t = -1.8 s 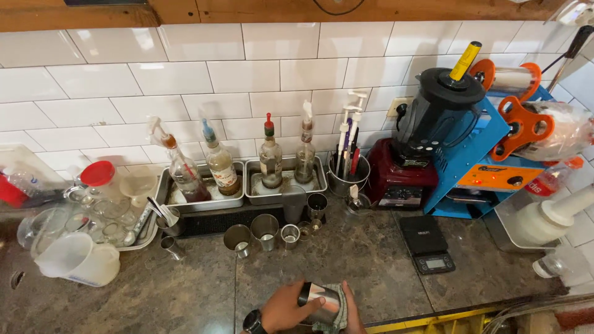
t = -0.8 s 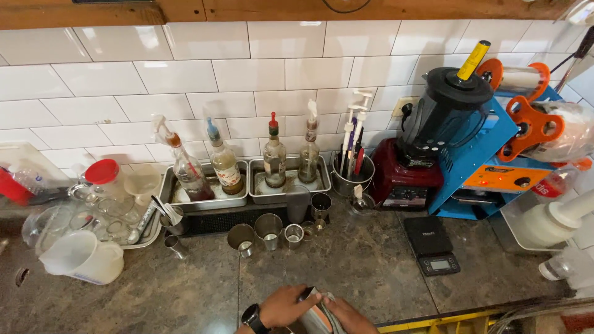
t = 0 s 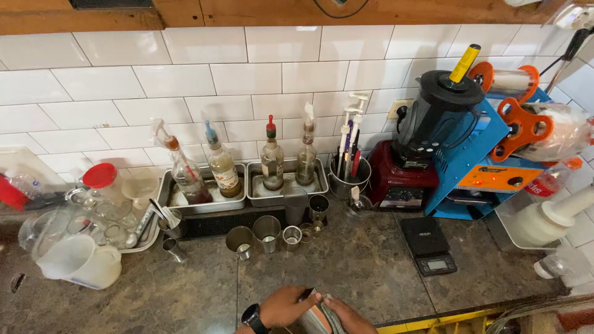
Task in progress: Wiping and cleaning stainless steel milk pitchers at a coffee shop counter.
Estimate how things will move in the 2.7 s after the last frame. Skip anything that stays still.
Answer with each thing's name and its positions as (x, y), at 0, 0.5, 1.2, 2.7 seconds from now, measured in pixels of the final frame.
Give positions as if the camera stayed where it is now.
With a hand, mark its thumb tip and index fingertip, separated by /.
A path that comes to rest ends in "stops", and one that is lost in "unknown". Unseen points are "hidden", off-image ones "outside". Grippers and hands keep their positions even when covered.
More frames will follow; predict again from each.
stainless steel milk pitcher: (313, 315) (305, 315) (277, 303) (259, 316)
grey-green cleaning cloth: (330, 315) (324, 315) (307, 308) (285, 328)
left hand: (317, 294)/(303, 310) (308, 300)/(299, 305) (269, 287)/(272, 283) (259, 325)/(258, 291)
right hand: (330, 298)/(322, 295) (323, 303)/(312, 293) (313, 295)/(297, 289) (279, 326)/(282, 307)

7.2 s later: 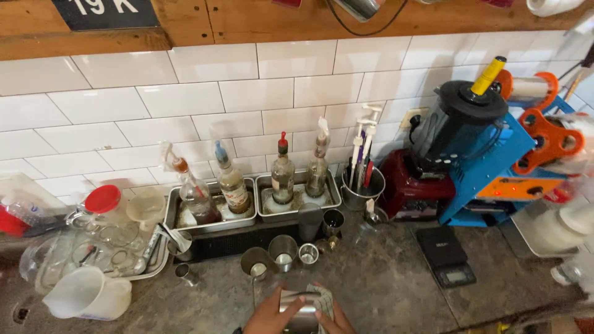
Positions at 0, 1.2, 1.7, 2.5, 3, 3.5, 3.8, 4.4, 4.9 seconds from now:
stainless steel milk pitcher: (301, 312) outside outside outside (300, 319) (298, 330) (305, 330) (312, 328) (314, 319)
grey-green cleaning cloth: (323, 304) outside outside outside outside outside outside outside outside
left hand: (300, 301)/(280, 288) outside/(279, 325) outside/(287, 330) outside/(298, 325) (301, 330)/(292, 308) outside/(296, 309) outside/(299, 309) outside/(304, 305) outside/(305, 294)
right hand: (315, 311)/(314, 286) outside/(304, 317) outside/(302, 325) outside/(326, 316) unknown

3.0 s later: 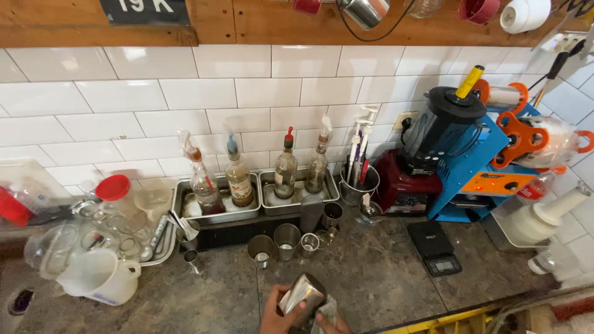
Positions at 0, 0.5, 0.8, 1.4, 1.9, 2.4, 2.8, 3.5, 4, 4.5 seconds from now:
stainless steel milk pitcher: (303, 297) (301, 307) (307, 306) (315, 303) (317, 292) (320, 293) (319, 287) (320, 292) (311, 285) (316, 295)
grey-green cleaning cloth: (326, 321) (323, 321) (324, 323) (324, 328) (326, 316) (329, 319) (326, 317) (329, 321) (349, 296) (354, 288)
left hand: (304, 306)/(294, 289) (309, 313)/(298, 289) (314, 315)/(302, 289) (325, 315)/(306, 284) (325, 305)/(309, 272) (328, 305)/(312, 273) (326, 299)/(311, 266) (326, 304)/(315, 271) (317, 294)/(303, 262) (323, 309)/(312, 277)

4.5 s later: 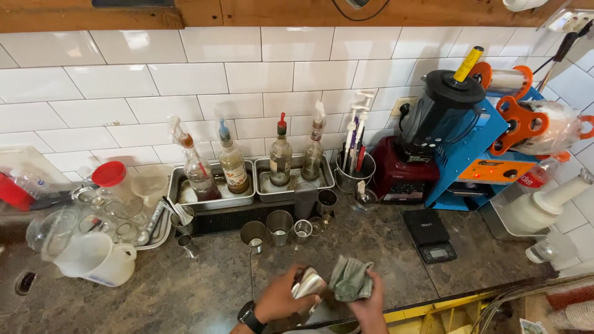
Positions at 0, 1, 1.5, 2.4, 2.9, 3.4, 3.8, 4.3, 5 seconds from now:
stainless steel milk pitcher: (309, 286) (307, 291) (293, 277) (272, 316) (293, 312) (322, 304) (336, 303) (352, 304) (334, 310)
grey-green cleaning cloth: (351, 278) (321, 280) (315, 280) (300, 326) (316, 319) (338, 308) (350, 312) (358, 307) (346, 303)
left hand: (315, 300)/(307, 268) (313, 311)/(306, 275) (297, 298)/(291, 266) (278, 317)/(278, 287) (298, 307)/(300, 285) (332, 311)/(322, 271) (345, 296)/(341, 272) (365, 326)/(353, 278) (339, 310)/(334, 273)
right hand: (368, 273)/(357, 264) (330, 295)/(332, 279) (324, 293)/(315, 290) (301, 304)/(294, 305) (314, 300)/(297, 298) (342, 285)/(322, 287) (357, 296)/(340, 292) (365, 294)/(355, 292) (351, 290)/(336, 292)

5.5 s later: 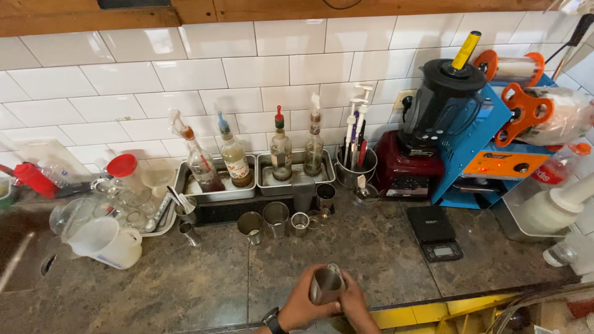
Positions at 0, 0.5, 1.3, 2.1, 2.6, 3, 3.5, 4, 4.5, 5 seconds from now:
stainless steel milk pitcher: (326, 286) (324, 290) (322, 288) (311, 281) (314, 279) (321, 285) (314, 282) (297, 283) (285, 292) (275, 299)
grey-green cleaning cloth: (338, 277) (336, 278) (335, 305) (334, 299) (334, 296) (340, 297) (340, 287) (314, 274) (311, 290) (309, 304)
left hand: (337, 307)/(327, 267) (331, 308)/(320, 257) (332, 296)/(322, 267) (321, 287)/(312, 262) (327, 287)/(312, 256) (329, 302)/(315, 263) (318, 293)/(316, 263) (296, 276)/(292, 261) (282, 311)/(284, 270) (277, 317)/(273, 283)
right hand: (334, 287)/(337, 271) (341, 291)/(334, 271) (336, 287)/(326, 286) (336, 296)/(333, 296) (341, 288)/(326, 280) (354, 280)/(322, 275) (340, 284)/(333, 293) (302, 302)/(313, 267) (316, 291)/(314, 271) (319, 300)/(306, 291)

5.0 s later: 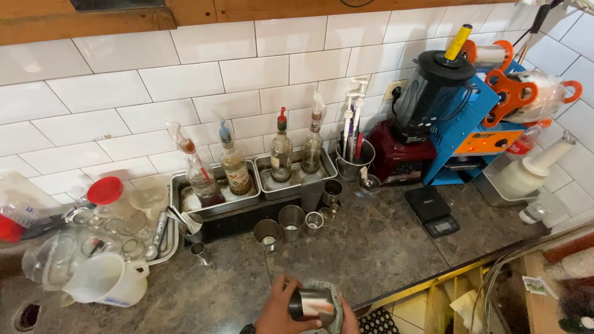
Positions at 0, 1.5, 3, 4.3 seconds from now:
stainless steel milk pitcher: (312, 304) (328, 286) (336, 284) (336, 284)
grey-green cleaning cloth: (329, 301) (344, 272) stops
left hand: (322, 322)/(303, 289) (329, 280)/(309, 269) (338, 282)/(325, 268) (334, 277)/(324, 270)
right hand: (339, 294)/(323, 289) (342, 286)/(340, 262) (349, 273)/(343, 259) (348, 275)/(340, 260)

